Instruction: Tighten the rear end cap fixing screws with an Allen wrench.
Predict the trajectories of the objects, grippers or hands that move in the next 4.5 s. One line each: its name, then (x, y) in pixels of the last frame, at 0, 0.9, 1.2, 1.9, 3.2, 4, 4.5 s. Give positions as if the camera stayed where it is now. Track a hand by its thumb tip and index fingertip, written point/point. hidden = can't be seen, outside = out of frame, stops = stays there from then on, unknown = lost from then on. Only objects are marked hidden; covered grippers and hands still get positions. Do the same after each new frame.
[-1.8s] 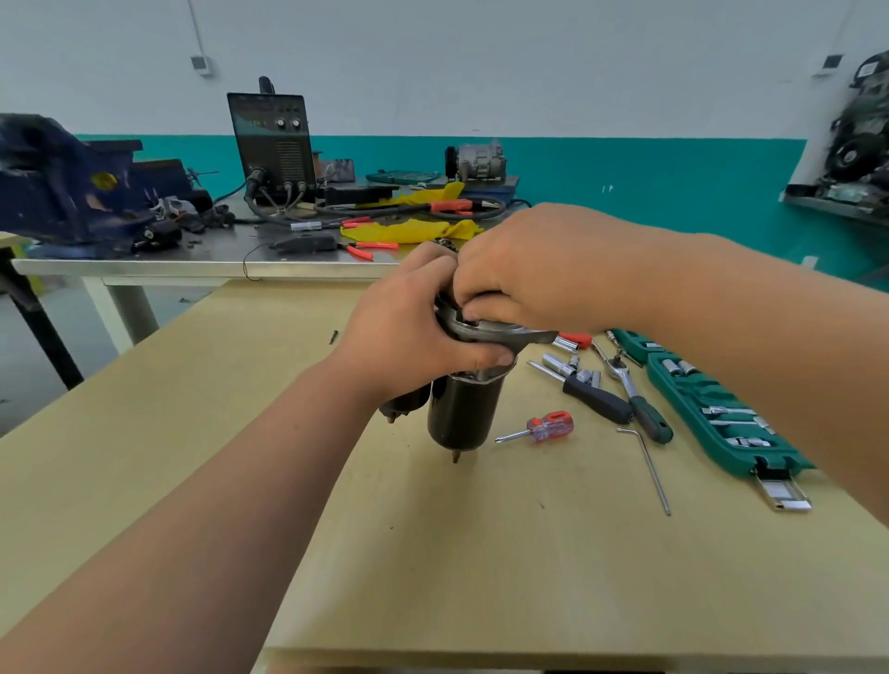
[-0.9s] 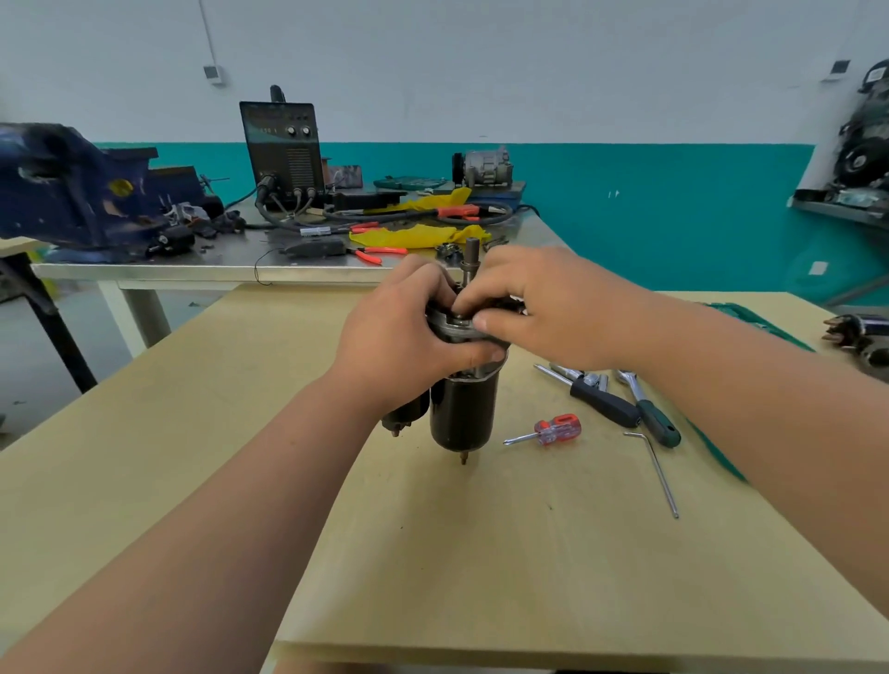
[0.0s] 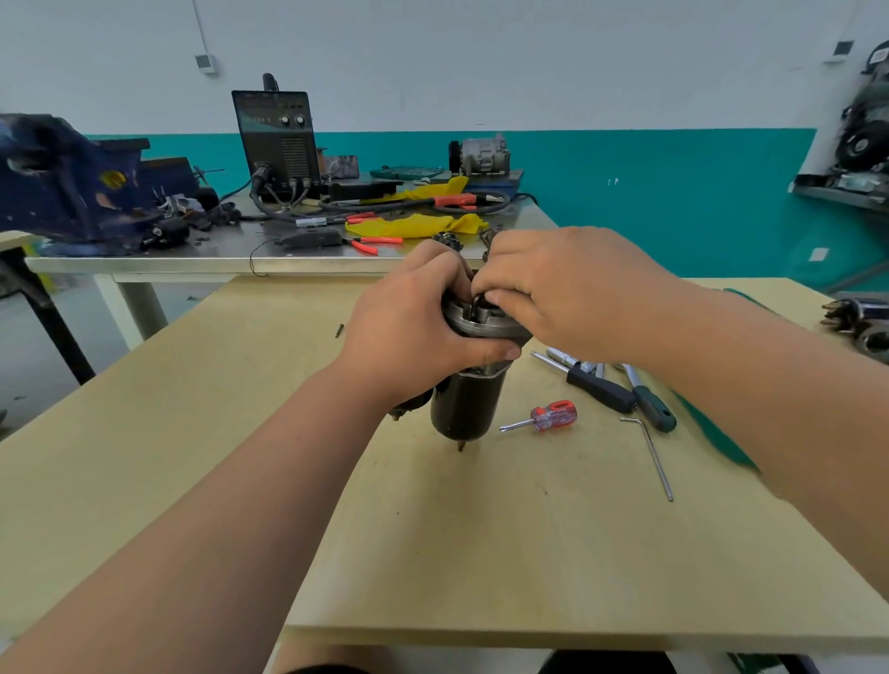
left hand: (520, 352)/(464, 307) (517, 352)/(465, 305) (509, 313)/(464, 279) (494, 342)/(440, 308) (518, 321)/(465, 292) (495, 337)/(438, 303) (507, 345)/(474, 292)
right hand: (477, 285)/(456, 283) (478, 290)/(475, 305) (479, 263)/(487, 270) (466, 284)/(468, 298) (481, 274)/(516, 294) (455, 291)/(459, 304) (458, 284)/(460, 296)

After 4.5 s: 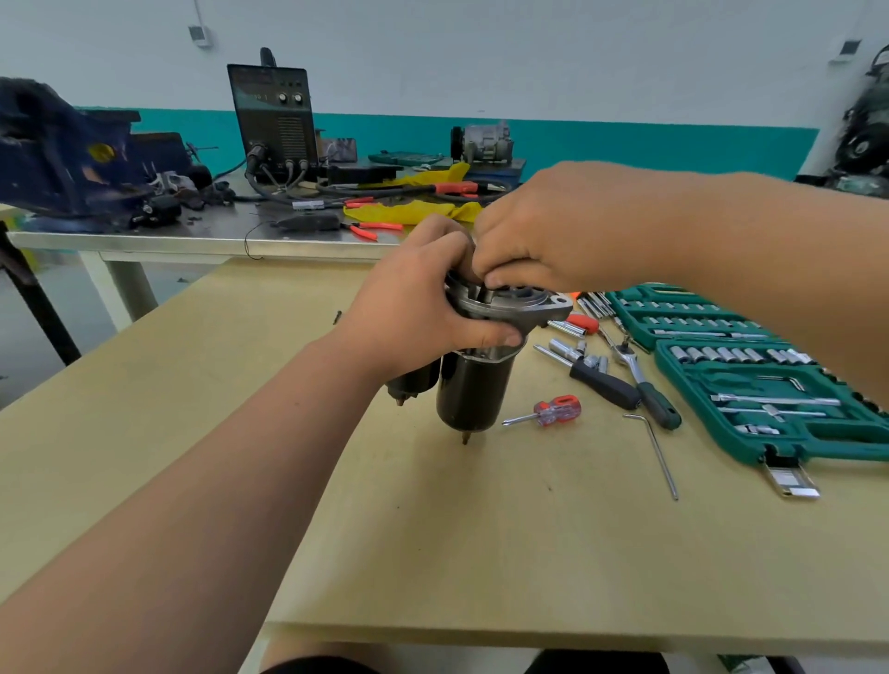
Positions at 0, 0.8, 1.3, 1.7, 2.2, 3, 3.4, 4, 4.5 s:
black and silver starter motor: (476, 353) (487, 359) (489, 355) (482, 366) (488, 379) (491, 353) stops
black Allen wrench: (482, 290) hidden hidden hidden hidden hidden (498, 283) (505, 281) hidden
left hand: (520, 337)/(484, 281) (537, 348)/(504, 280) (536, 339)/(508, 274) (537, 307)/(472, 278) (514, 299)/(471, 258) (548, 315)/(488, 278) (535, 323)/(499, 272) (548, 320)/(509, 272) (552, 319)/(504, 274)
right hand: (471, 271)/(471, 284) (489, 282)/(481, 294) (488, 278)/(510, 295) (493, 274)/(527, 295) (514, 262)/(504, 254) (511, 262)/(512, 273) (489, 266)/(484, 278) (501, 263)/(498, 282) (511, 260)/(521, 287)

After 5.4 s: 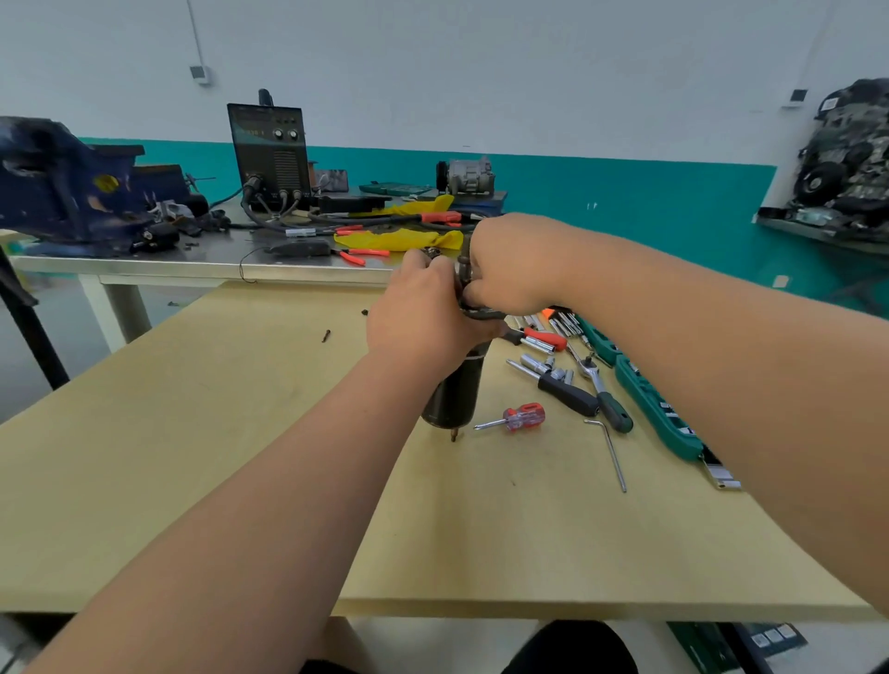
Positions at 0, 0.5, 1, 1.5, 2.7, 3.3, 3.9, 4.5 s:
black and silver starter motor: (460, 367) (470, 353) (466, 345) (502, 365) stops
black Allen wrench: hidden (557, 260) (532, 327) (534, 299) (519, 314) (522, 314) (529, 298) (519, 313)
left hand: (505, 319)/(455, 292) (502, 338)/(467, 301) (486, 304)/(472, 279) (510, 313)/(521, 302) (496, 290)/(520, 288) (502, 288)/(515, 294) (515, 284)/(507, 304) (499, 292)/(517, 299)
right hand: (469, 281)/(497, 291) (524, 175)/(526, 217) (508, 257)/(483, 271) (532, 287)/(533, 306) (512, 298)/(506, 311) (514, 290)/(518, 315) (528, 290)/(528, 307) (512, 301)/(503, 306)

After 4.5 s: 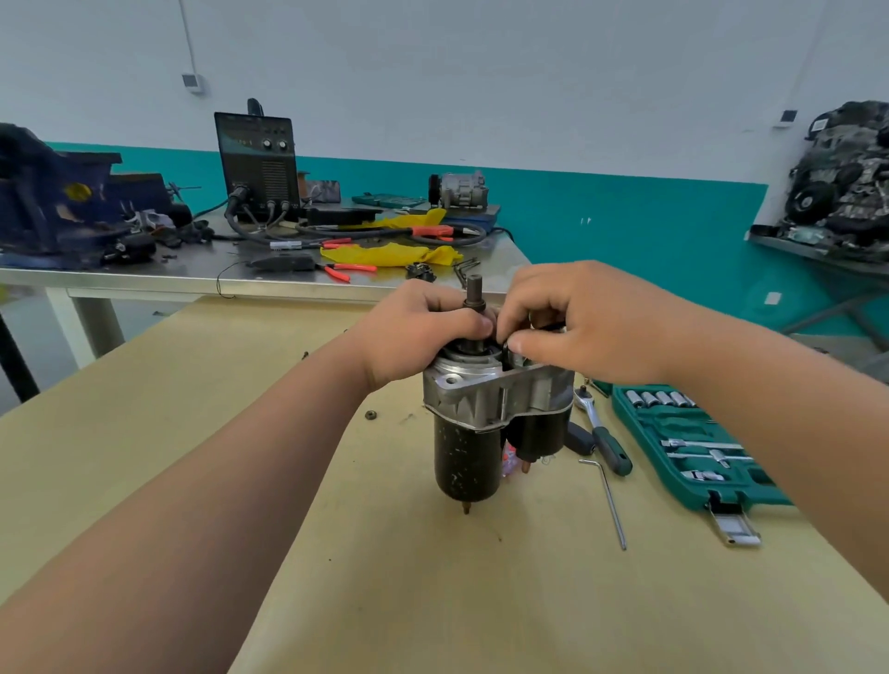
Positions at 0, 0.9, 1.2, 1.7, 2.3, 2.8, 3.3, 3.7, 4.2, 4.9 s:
black and silver starter motor: (483, 410) (496, 421) (484, 415) (469, 423) (191, 417) (140, 458) (128, 472) (157, 461) (321, 430) (350, 442)
black Allen wrench: (506, 354) (519, 372) (524, 330) (533, 251) hidden hidden hidden (378, 350) (372, 300) (385, 371)
long silver screw: hidden hidden hidden hidden hidden (346, 340) (342, 357) (339, 371) (183, 345) (241, 477)
left hand: (484, 325)/(504, 336) (509, 330)/(507, 354) (506, 314)/(493, 342) (469, 319)/(473, 339) (211, 298)/(195, 323) (194, 338)/(172, 366) (193, 338)/(171, 363) (214, 349)/(208, 356) (336, 316)/(332, 318) (361, 286)/(365, 328)
right hand: (497, 340)/(487, 346) (511, 348)/(526, 364) (508, 336)/(545, 344) (529, 226)/(537, 255) (358, 358)/(384, 368) (307, 348)/(304, 351) (442, 361)/(446, 363) (367, 356)/(359, 353) (316, 307)/(303, 295) (342, 370)/(341, 368)

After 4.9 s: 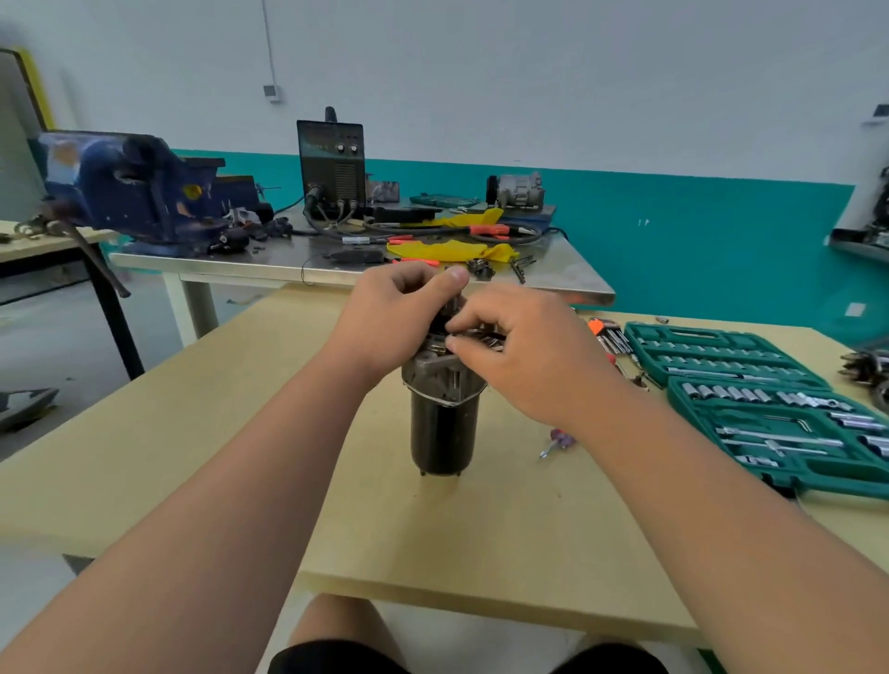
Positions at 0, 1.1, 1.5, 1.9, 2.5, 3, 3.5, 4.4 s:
black Allen wrench: (479, 335) (470, 248) (473, 247) (486, 261) (487, 266) (482, 256) (471, 255) (473, 261)
long silver screw: (450, 356) (440, 372) (442, 373) (440, 377) (453, 394) (452, 385) stops
left hand: (460, 267)/(461, 302) (455, 264)/(457, 298) (453, 280)/(444, 272) (480, 325)/(468, 321) (476, 338)/(484, 330) (472, 321)/(477, 323) (474, 319)/(469, 335) (466, 306)/(488, 319)
right hand: (446, 332)/(444, 331) (462, 249)/(441, 263) (449, 258)/(469, 271) (454, 264)/(479, 283) (461, 281)/(470, 297) (453, 267)/(467, 289) (452, 259)/(453, 276) (472, 195)/(439, 209)

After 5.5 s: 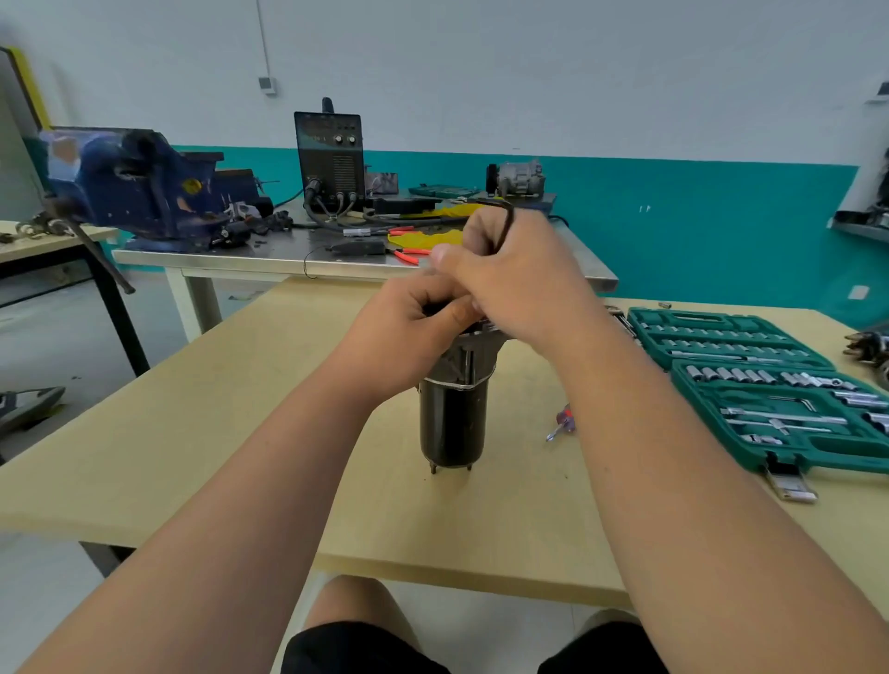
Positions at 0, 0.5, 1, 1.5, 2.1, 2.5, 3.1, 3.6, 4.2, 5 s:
black and silver starter motor: (456, 382) (457, 382) (457, 387) (454, 384) (459, 395) (460, 393) (461, 392) (458, 384) (464, 401) (463, 394)
black Allen wrench: (503, 232) (478, 248) (469, 242) (464, 208) (480, 237) (469, 240) (468, 244) (462, 257) (478, 261) (564, 218)
long silver screw: (468, 364) (470, 367) (471, 373) (468, 361) (471, 381) (471, 378) (471, 379) (471, 366) (474, 391) (472, 383)
left hand: (479, 295)/(493, 307) (483, 301)/(469, 322) (476, 300)/(490, 321) (466, 297)/(473, 328) (477, 308)/(488, 327) (484, 310)/(463, 328) (478, 304)/(495, 322) (474, 293)/(479, 323) (479, 316)/(497, 340) (481, 305)/(504, 296)
right hand: (435, 246)/(472, 263) (467, 222)/(465, 239) (475, 229)/(454, 236) (441, 195)/(454, 204) (453, 222)/(448, 264) (454, 224)/(453, 248) (504, 178)/(441, 203) (448, 191)/(415, 192) (473, 221)/(446, 248) (551, 189)/(517, 179)

